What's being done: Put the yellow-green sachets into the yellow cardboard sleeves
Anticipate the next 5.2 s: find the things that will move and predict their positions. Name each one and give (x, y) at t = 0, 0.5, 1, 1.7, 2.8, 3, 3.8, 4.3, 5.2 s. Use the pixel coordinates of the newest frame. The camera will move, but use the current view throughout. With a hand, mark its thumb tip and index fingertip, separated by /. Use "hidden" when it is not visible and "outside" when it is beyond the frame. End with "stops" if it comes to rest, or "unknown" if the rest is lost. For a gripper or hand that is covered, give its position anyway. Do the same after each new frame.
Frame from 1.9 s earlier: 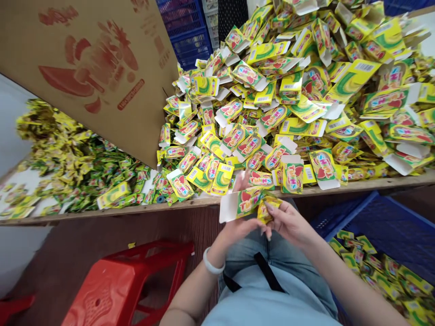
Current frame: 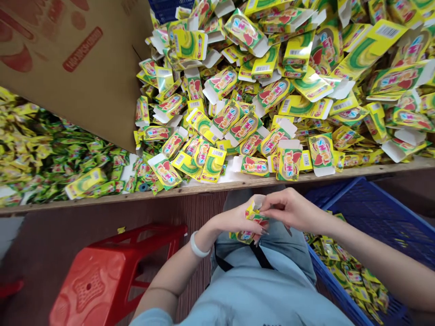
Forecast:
yellow cardboard sleeve: (250, 223) (349, 161) hidden hidden hidden hidden hidden hidden hidden
yellow cardboard sleeve: hidden hidden hidden hidden hidden hidden (269, 142) (269, 142) (249, 136)
bunch of yellow-green sachets: hidden hidden hidden hidden hidden hidden (384, 171) (321, 153) (323, 144)
left hand: (265, 236)/(266, 211) (253, 192)/(254, 175) (197, 160)/(198, 154) (203, 188)/(199, 179) (264, 123)/(268, 87) (266, 140)/(265, 115) (324, 161)/(330, 150) (314, 149)/(313, 155) (263, 140)/(247, 132)
right hand: (260, 211)/(267, 222) (369, 158)/(362, 164) (254, 171)/(251, 170) (221, 185)/(213, 181) (296, 107)/(295, 106) (326, 114)/(313, 116) (397, 179)/(384, 180) (331, 157)/(330, 158) (324, 147)/(316, 148)

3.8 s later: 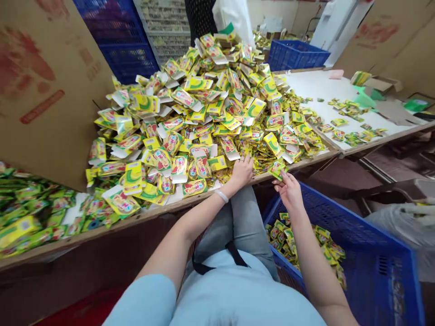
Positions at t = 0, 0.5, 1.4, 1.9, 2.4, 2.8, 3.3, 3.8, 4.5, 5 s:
yellow cardboard sleeve: (217, 164) (217, 164) (200, 162) (194, 162) (213, 184) (218, 186) (232, 190) hidden hidden hidden
bunch of yellow-green sachets: (277, 169) (245, 165) (243, 159) (221, 169) (216, 162) (221, 173) hidden hidden hidden hidden
bunch of yellow-green sachets: hidden hidden hidden hidden hidden hidden hidden hidden (242, 147) (219, 167)
left hand: (254, 170)/(256, 163) (238, 163)/(243, 168) (210, 162)/(199, 159) (202, 164)/(198, 159) (225, 182)/(223, 183) (226, 192)/(228, 178) (236, 201)/(236, 173) (197, 145)/(196, 138) unknown
right hand: (281, 172)/(282, 175) (248, 166)/(252, 167) (241, 160)/(242, 162) (221, 169)/(224, 167) (223, 165)/(220, 162) (224, 177)/(218, 178) (235, 186)/(235, 194) (265, 137)/(265, 137) (240, 148)/(248, 150) (220, 167)/(226, 171)

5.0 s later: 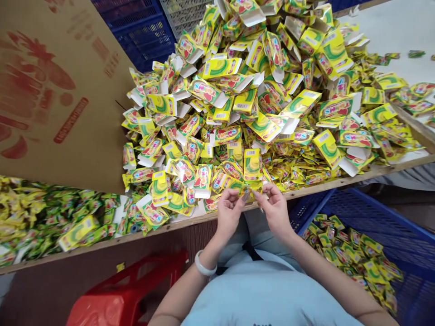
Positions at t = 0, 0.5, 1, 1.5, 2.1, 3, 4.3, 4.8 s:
yellow cardboard sleeve: (252, 164) (252, 164) (258, 171) (260, 185) (261, 210) outside hidden hidden
bunch of yellow-green sachets: (251, 188) (288, 191) (301, 185) (299, 167) (269, 205) hidden hidden hidden
bunch of yellow-green sachets: hidden hidden hidden hidden hidden hidden (273, 163) (256, 167)
left hand: (244, 194)/(240, 193) (253, 185)/(263, 179) (252, 181)/(267, 159) (277, 205)/(269, 195) (276, 232)/(275, 206) (220, 153)/(223, 148) (227, 139)/(223, 142) (261, 175)/(251, 163)
right hand: (254, 191)/(261, 192) (288, 194)/(287, 190) (304, 183)/(304, 184) (301, 173)/(305, 164) (277, 206)/(270, 211) outside (280, 154)/(279, 160) (259, 164)/(265, 162)

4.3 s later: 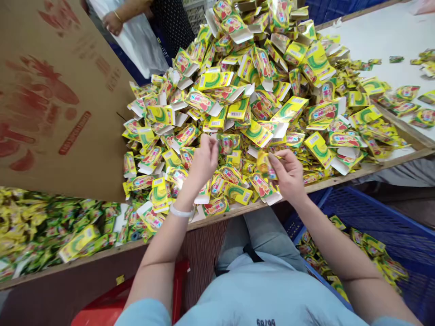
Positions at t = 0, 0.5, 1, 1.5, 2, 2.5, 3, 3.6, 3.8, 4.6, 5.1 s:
yellow cardboard sleeve: (264, 187) (264, 187) (270, 191) (268, 177) (266, 194) (269, 209) hidden hidden hidden hidden hidden
bunch of yellow-green sachets: (266, 165) (250, 170) (313, 167) (309, 175) (274, 189) hidden hidden hidden hidden hidden hidden
bunch of yellow-green sachets: hidden hidden hidden hidden hidden hidden hidden hidden (277, 162) (283, 188) (253, 197)
left hand: (222, 144)/(218, 147) (255, 177)/(246, 166) (264, 186)/(277, 175) (273, 188)/(272, 181) (278, 211)/(271, 181) (281, 229)/(280, 191) (220, 157)/(219, 144) (210, 150)/(210, 152) (211, 149)/(209, 152) (255, 203)/(254, 188) (244, 194)/(244, 184)
right hand: (271, 156)/(272, 162) (253, 166)/(259, 164) (305, 168)/(305, 168) (302, 177)/(302, 171) (281, 192)/(272, 195) (283, 219)/(281, 230) (358, 112)/(380, 101) (288, 162)/(290, 166) (282, 159)/(284, 165) (281, 190)/(280, 190) (260, 210)/(255, 211)

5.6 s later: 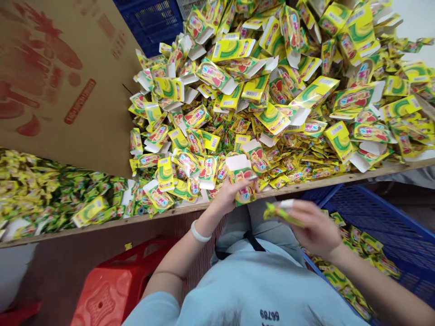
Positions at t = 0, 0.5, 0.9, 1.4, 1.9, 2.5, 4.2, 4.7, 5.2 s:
yellow cardboard sleeve: (241, 180) (258, 201) (262, 209) (400, 107) hidden hidden hidden hidden hidden
bunch of yellow-green sachets: (283, 214) (266, 200) hidden hidden hidden hidden hidden hidden hidden
yellow cardboard sleeve: (256, 157) (256, 157) (256, 157) (256, 157) (256, 157) (256, 157) (274, 167) hidden hidden
bunch of yellow-green sachets: hidden hidden hidden hidden hidden (294, 158) (276, 186) (281, 174) (275, 185)
left hand: (256, 180)/(257, 177) (271, 217)/(272, 198) (272, 230)/(278, 194) (219, 145)/(224, 139) (220, 133)/(223, 133) (241, 163)/(237, 166) (266, 178)/(259, 164) unknown
right hand: (282, 212)/(274, 210) (271, 199)/(265, 204) (271, 217)/(266, 223) (344, 138)/(353, 124) (288, 162)/(286, 165) (297, 158)/(296, 164) (272, 190)/(276, 188) (283, 176)/(279, 175) (277, 195)/(272, 196)

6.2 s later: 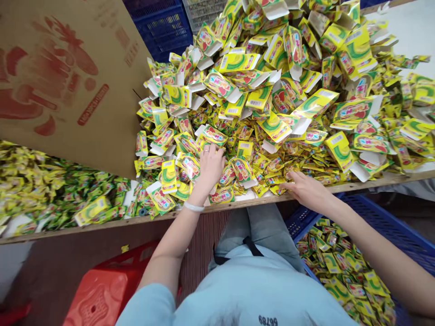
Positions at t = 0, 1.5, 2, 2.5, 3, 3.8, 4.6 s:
yellow cardboard sleeve: (244, 172) (244, 172) (245, 169) (245, 167) (255, 189) (357, 150) hidden
bunch of yellow-green sachets: hidden (244, 149) (285, 161) (289, 165) (264, 185) hidden hidden
left hand: (224, 157)/(225, 152) (237, 148)/(231, 160) (246, 175)/(259, 170) (251, 177)/(251, 165) (261, 204)/(261, 176) (257, 185)/(261, 167) (230, 153)/(234, 153)
right hand: (290, 188)/(280, 189) (252, 152)/(256, 151) (284, 163)/(285, 161) (290, 166)/(288, 162) (268, 190)/(265, 195) (346, 176)/(340, 176) unknown

